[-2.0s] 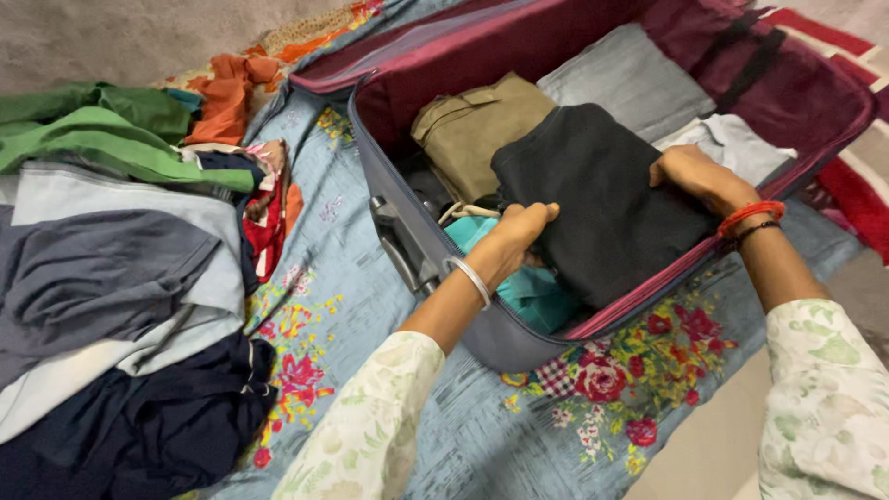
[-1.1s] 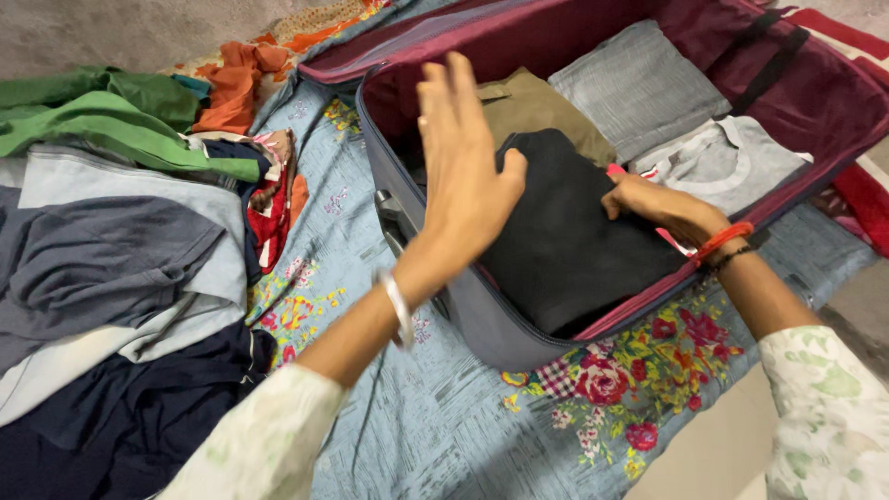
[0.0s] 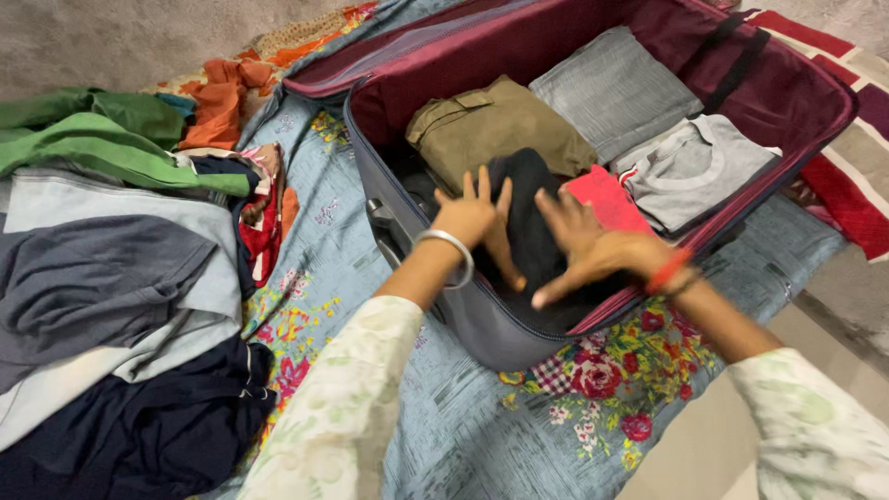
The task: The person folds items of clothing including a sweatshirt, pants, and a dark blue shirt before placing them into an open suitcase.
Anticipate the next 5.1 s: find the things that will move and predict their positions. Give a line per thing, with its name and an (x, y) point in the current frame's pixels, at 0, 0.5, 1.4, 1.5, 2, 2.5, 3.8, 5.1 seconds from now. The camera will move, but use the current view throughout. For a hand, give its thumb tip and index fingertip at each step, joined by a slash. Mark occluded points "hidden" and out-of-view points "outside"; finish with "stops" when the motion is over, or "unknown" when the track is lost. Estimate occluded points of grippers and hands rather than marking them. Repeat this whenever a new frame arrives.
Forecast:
folded black garment: (539, 239) (526, 252) (527, 237) (521, 226) (514, 244) hidden hidden hidden
blue-grey shorts: (94, 285) (94, 285) (94, 285) (94, 285) (94, 285) (94, 285) (295, 389) outside
left hand: (501, 251)/(502, 191) (496, 244)/(504, 213) (500, 232)/(503, 191) (493, 230)/(494, 193) (292, 374)/(257, 323) (215, 413)/(149, 390) outside outside
right hand: (544, 303)/(546, 194) (529, 337)/(527, 242) (499, 282)/(510, 228) (503, 271)/(507, 222) (309, 394)/(277, 361) (173, 378)/(144, 343) (485, 313)/(489, 316) outside

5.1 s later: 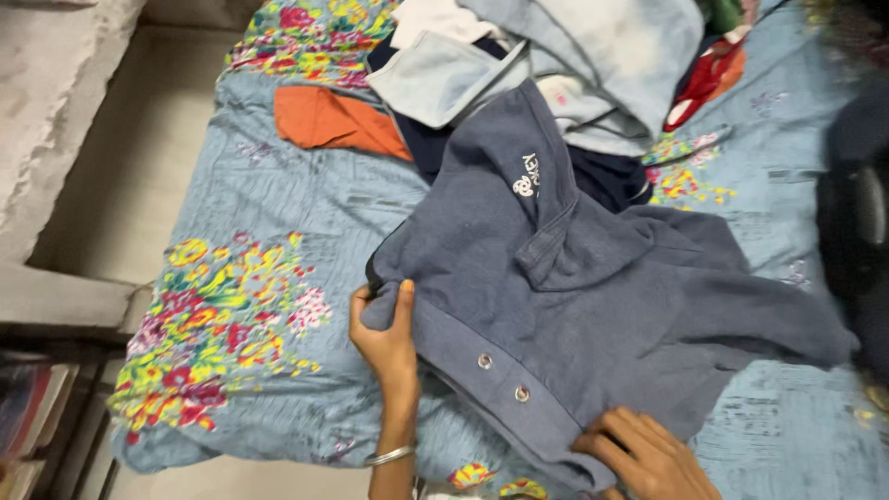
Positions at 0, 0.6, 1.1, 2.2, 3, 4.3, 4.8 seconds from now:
blue-grey shorts: (583, 299) (604, 282) (584, 296) (552, 330) (583, 348) (566, 351) (560, 349)
left hand: (409, 289)/(390, 285) (492, 373)/(488, 347) (443, 394)/(433, 347) (387, 373)/(390, 334) (356, 372)/(358, 346) (354, 345)/(359, 317) (357, 338)/(359, 303)
right hand: (605, 476)/(586, 442) (529, 393)/(518, 359) (541, 375)/(533, 330) (551, 216)/(499, 184) (754, 452)/(764, 433) (737, 461)/(735, 438) (730, 460)/(738, 432)

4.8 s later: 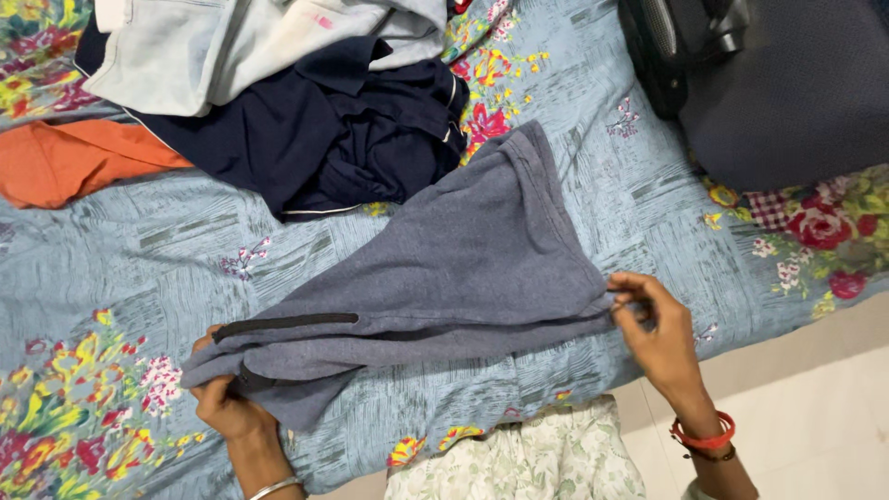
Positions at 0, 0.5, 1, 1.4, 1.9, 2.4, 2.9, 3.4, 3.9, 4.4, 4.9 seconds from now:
blue-grey shorts: (444, 278) (447, 278) (440, 283) (476, 265) (514, 200) (484, 175) (473, 283) (487, 263) (482, 306) (465, 300) (572, 276)
left hand: (231, 371)/(215, 335) (231, 372)/(219, 338) (229, 374)/(212, 338) (214, 379)/(201, 348) (114, 186)/(103, 171) (207, 310)/(220, 276) (283, 435)/(301, 406) (411, 196)/(383, 155) (436, 310)/(434, 291) (566, 279)/(557, 216) (707, 248)/(674, 174)
right hand: (614, 306)/(613, 278) (632, 314)/(620, 305) (591, 335)/(591, 310) (702, 262)/(699, 253) (821, 66)/(809, 51) (732, 210)/(720, 196) (676, 319)/(672, 311) (549, 140)/(517, 99) (607, 258)/(606, 223) (604, 229)/(648, 214) (744, 192)/(783, 176)

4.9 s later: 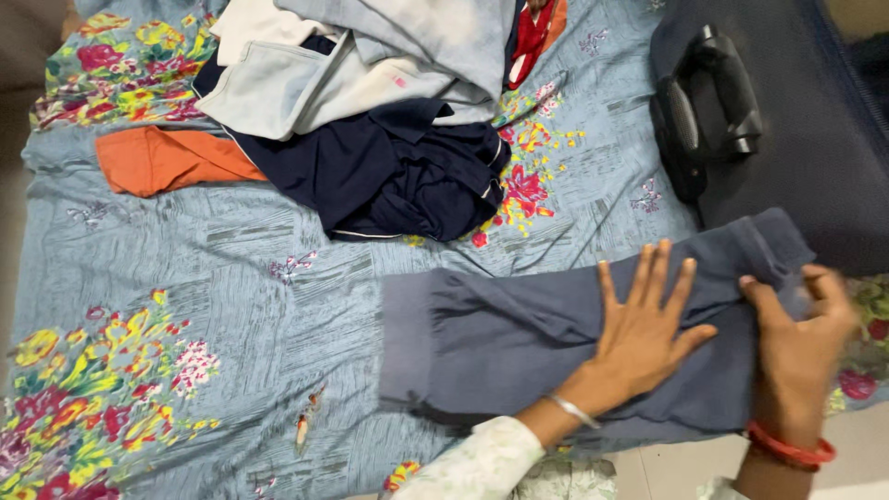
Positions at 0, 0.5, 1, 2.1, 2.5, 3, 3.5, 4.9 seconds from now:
blue-grey shorts: (583, 340) (540, 340) (509, 348) (494, 359) (506, 359) (804, 245) outside outside
left hand: (711, 331)/(685, 259) (508, 295)/(500, 265) (468, 291)/(453, 259) (447, 329)/(396, 322) (455, 327)/(451, 317) (654, 196)/(627, 169) outside/(879, 73) outside
right hand: (747, 284)/(783, 275) (487, 355)/(502, 328) (558, 340)/(568, 293) (559, 347)/(582, 326) (567, 348)/(591, 320) outside outside outside

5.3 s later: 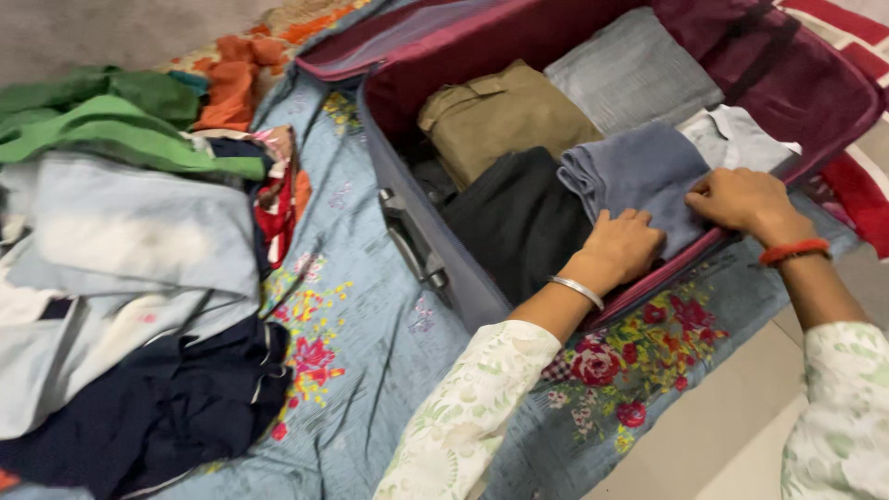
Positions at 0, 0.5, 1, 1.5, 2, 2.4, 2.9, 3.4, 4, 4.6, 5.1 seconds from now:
blue-grey shorts: (639, 181) (609, 182) (609, 182) hidden hidden hidden hidden hidden hidden hidden hidden
navy shirt with white piping: (167, 403) (167, 403) (167, 403) (167, 403) (212, 416) (308, 426) (270, 455) (293, 467) (277, 495) outside outside
left hand: (652, 251)/(656, 243) (580, 265)/(571, 265) (472, 343)/(463, 284) (220, 454)/(146, 452) (194, 463)/(189, 446) outside outside outside outside outside (198, 495)/(141, 491)
right hand: (688, 201)/(691, 196) (580, 239)/(573, 228) (464, 332)/(458, 308) (280, 402)/(281, 354) (376, 380)/(369, 384) (540, 340)/(535, 335) (412, 453)/(420, 409) (475, 388)/(473, 397) (430, 442)/(436, 410) (440, 426)/(443, 415) (353, 395)/(363, 341)

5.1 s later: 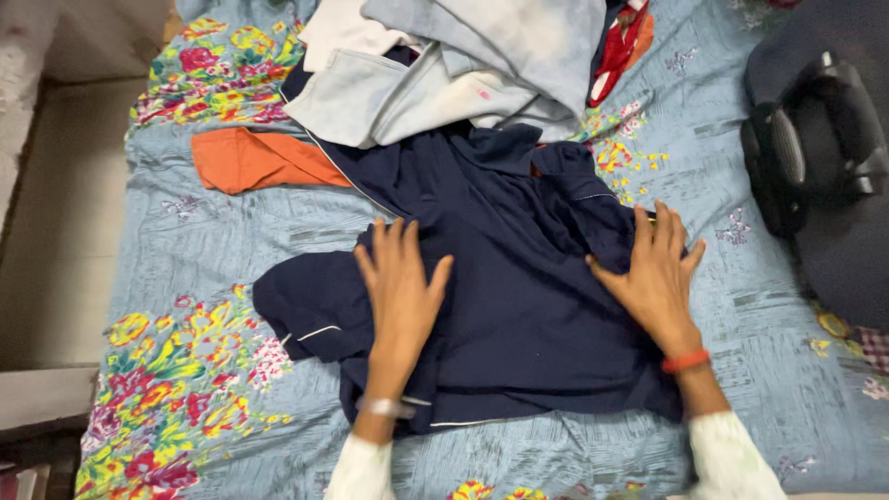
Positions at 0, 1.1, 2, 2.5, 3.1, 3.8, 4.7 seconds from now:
navy shirt with white piping: (500, 292) (530, 305) (546, 301) (518, 295) (547, 293) (593, 314) (621, 327)
left hand: (442, 257)/(408, 223) (449, 239)/(392, 223) (432, 244)/(434, 242) (409, 197)/(401, 185) (506, 406)/(513, 360) (450, 378)/(447, 320) (428, 444)/(455, 349)
right hand: (595, 257)/(643, 211) (698, 266)/(724, 230) (736, 227)/(759, 224) (700, 228)/(768, 188) (634, 384)/(684, 356) (846, 424)/(860, 410) (492, 275)/(511, 217)

